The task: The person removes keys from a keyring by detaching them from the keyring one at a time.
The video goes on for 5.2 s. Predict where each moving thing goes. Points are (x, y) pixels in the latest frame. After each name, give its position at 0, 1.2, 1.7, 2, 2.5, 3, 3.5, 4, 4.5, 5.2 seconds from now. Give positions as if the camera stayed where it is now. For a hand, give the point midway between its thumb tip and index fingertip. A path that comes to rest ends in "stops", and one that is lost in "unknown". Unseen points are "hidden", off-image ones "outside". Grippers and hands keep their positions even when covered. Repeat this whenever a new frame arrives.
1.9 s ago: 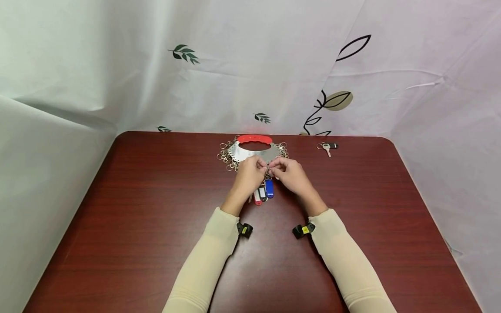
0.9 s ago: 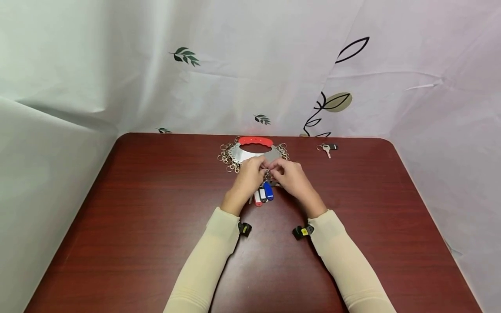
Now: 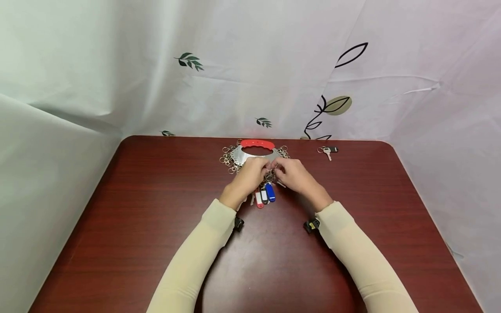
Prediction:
key with red tag: hidden (277, 177) (276, 177) (276, 177) (278, 178) (279, 178) (278, 178) (280, 176) (283, 174) (306, 161)

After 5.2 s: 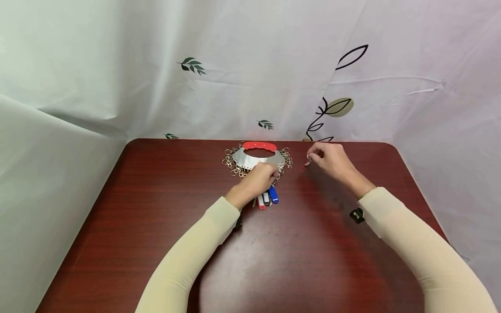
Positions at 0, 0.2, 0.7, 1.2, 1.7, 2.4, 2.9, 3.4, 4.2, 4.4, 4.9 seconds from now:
key with red tag: (308, 163) (314, 162) (334, 156) (350, 158) (346, 160) hidden hidden hidden (338, 162) stops
left hand: (269, 178) (268, 178) (256, 181) (232, 182) (210, 183) (201, 185) (207, 181) (214, 184) (221, 187) (225, 186) (231, 184)
right hand: (307, 155) (314, 153) (337, 150) (351, 149) (350, 153) (335, 158) (328, 159) (326, 158) (300, 167) (288, 173) (270, 186)

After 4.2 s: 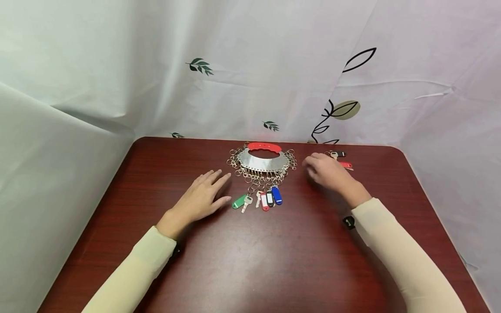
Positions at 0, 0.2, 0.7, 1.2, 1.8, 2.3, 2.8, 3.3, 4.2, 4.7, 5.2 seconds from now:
key with blue tag: (276, 196) (276, 196) (276, 196) (279, 199) (286, 200) (285, 200) (285, 199) (282, 198) (275, 196) stops
left hand: (225, 187) (229, 186) (235, 184) (245, 187) (254, 187) (257, 189) (260, 191) (267, 188) (268, 179) (268, 178) (264, 177)
right hand: (305, 168) (292, 174) (274, 187) (274, 192) (278, 188) (280, 188) (279, 185) (278, 183) (272, 180) (271, 176) (270, 176)

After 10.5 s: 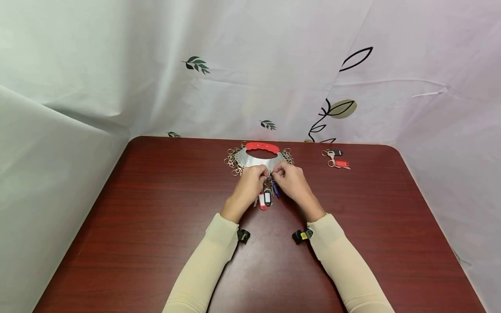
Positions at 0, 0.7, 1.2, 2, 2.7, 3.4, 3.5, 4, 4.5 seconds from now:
key with blue tag: (276, 189) (274, 187) (274, 189) (273, 187) (274, 188) (273, 186) (276, 181) (278, 175) (305, 167)
right hand: (272, 174) (267, 171) (269, 173) (270, 173) (270, 171) (270, 171) (270, 169) (276, 163) (305, 154)

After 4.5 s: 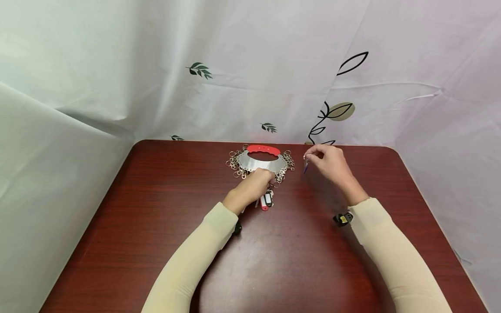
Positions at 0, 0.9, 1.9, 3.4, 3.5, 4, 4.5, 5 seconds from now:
key with blue tag: (305, 168) (347, 170) (359, 175) hidden hidden (346, 175) stops
left hand: (265, 185) (242, 183) (204, 187) (202, 189) (204, 190) (213, 191) (222, 194) (226, 200)
right hand: (304, 155) (350, 158) (356, 166) (318, 169) (308, 171) (275, 184) (266, 190) (267, 191)

